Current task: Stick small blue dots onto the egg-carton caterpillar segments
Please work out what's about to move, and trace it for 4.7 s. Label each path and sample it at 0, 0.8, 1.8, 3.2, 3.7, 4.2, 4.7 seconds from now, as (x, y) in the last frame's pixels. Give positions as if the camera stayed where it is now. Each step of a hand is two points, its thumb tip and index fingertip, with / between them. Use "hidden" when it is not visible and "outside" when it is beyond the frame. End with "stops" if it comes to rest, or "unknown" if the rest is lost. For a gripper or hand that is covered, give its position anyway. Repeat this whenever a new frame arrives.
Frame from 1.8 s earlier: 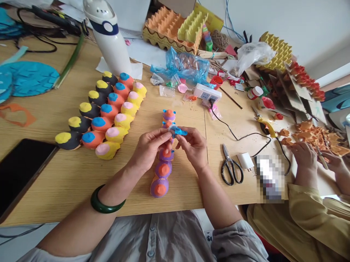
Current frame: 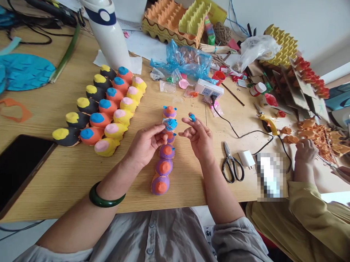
small pinch of blue clay: (192, 117) (189, 122) (194, 122) (192, 125) (192, 129) (186, 125) (182, 128)
right hand: (197, 118)/(189, 117) (191, 120)/(185, 117) (193, 114)/(190, 125) (192, 119)/(186, 119) (191, 128)/(189, 123) (186, 123)/(184, 123) (181, 131)/(182, 126)

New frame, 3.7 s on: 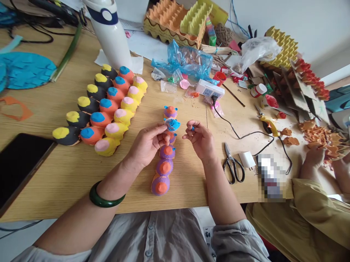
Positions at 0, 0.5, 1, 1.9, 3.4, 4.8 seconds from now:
blue clay in clear plastic wrapper: (173, 125) (172, 120) (173, 124) (184, 123) (176, 126) (176, 131)
small pinch of blue clay: (193, 129) (187, 125) (183, 128) hidden hidden hidden
left hand: (168, 126)/(169, 129) (170, 124)/(168, 126) (174, 126)/(172, 132) (173, 125)/(174, 126) (177, 128)/(174, 129) (174, 131)/(172, 129)
right hand: (192, 128)/(190, 123) (187, 123)/(185, 123) (182, 131)/(183, 127) (189, 129)/(188, 127) (183, 127)/(183, 127) (180, 134)/(180, 127)

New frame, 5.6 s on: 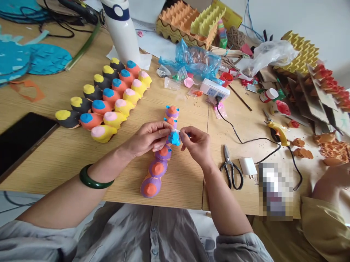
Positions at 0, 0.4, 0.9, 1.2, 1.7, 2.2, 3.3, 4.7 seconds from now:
blue clay in clear plastic wrapper: (174, 138) (180, 136) (164, 107) (171, 116) (150, 144) (155, 143) (161, 122) (174, 135)
small pinch of blue clay: hidden hidden (194, 124) (192, 127) (184, 137) (184, 145) hidden hidden
left hand: (175, 131)/(174, 133) (174, 132)/(174, 138) (156, 107)/(157, 114) (164, 114)/(167, 116) (144, 134)/(147, 139) (151, 134)/(154, 135) (156, 116)/(156, 118) (171, 136)/(171, 137)
right hand: (176, 132)/(178, 137) (178, 136)/(178, 139) (191, 126)/(194, 120) (193, 122)/(192, 125) (182, 134)/(180, 134) (183, 143)/(174, 141) (190, 126)/(191, 124) (179, 138)/(177, 133)

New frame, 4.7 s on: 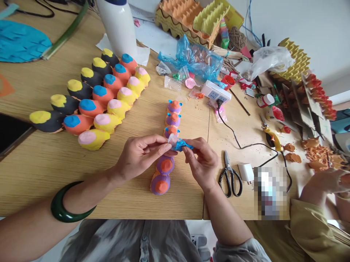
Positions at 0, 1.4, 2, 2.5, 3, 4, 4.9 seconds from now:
left hand: (176, 147)/(174, 146) (173, 143)/(173, 146) (173, 143)/(172, 146) (171, 144)/(172, 147) (171, 137)/(171, 139) (174, 141)/(173, 140) (177, 146)/(175, 149)
right hand: (184, 148)/(181, 142) (176, 151)/(172, 144) (177, 148)/(178, 146) (177, 148)/(176, 144) (188, 143)/(185, 140) (184, 150)/(178, 143) (186, 146)/(181, 138)

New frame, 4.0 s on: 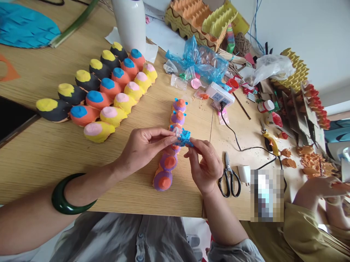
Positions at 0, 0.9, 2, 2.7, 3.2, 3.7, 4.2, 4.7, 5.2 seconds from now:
blue clay in clear plastic wrapper: (183, 137) (185, 144) (180, 141) (182, 141) (183, 137) (181, 138) (179, 133) (181, 141) (188, 157)
left hand: (182, 138)/(179, 138) (184, 144)/(181, 147) (182, 140)/(179, 144) (180, 139)/(178, 141) (180, 137)/(177, 137) (179, 135)/(177, 137) (171, 130)/(171, 132) (177, 132)/(179, 134) (184, 149)/(186, 149)
right hand: (190, 148)/(186, 140) (191, 144)/(188, 136) (183, 143)/(182, 141) (188, 142)/(188, 141) (182, 145)/(177, 141) (195, 141)/(191, 137) (200, 134)/(197, 127) (197, 134)/(190, 134) (193, 140)/(186, 144)

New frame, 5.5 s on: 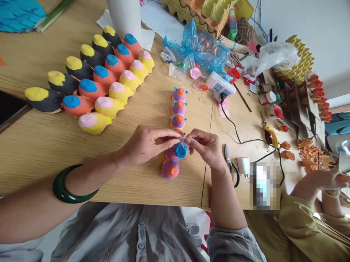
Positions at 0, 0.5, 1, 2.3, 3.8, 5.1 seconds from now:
blue clay in clear plastic wrapper: (181, 148) (184, 153) (190, 148) (187, 139) (180, 134) (183, 129)
left hand: (179, 140)/(183, 138) (182, 141)/(180, 147) (185, 142)/(182, 143) (183, 133)/(178, 135) (173, 128)/(172, 134) (174, 124)/(174, 133)
right hand: (183, 141)/(185, 144) (186, 142)/(185, 150) (190, 134)/(191, 145) (187, 136)/(185, 142) (180, 135)/(181, 134) (188, 134)/(189, 126)

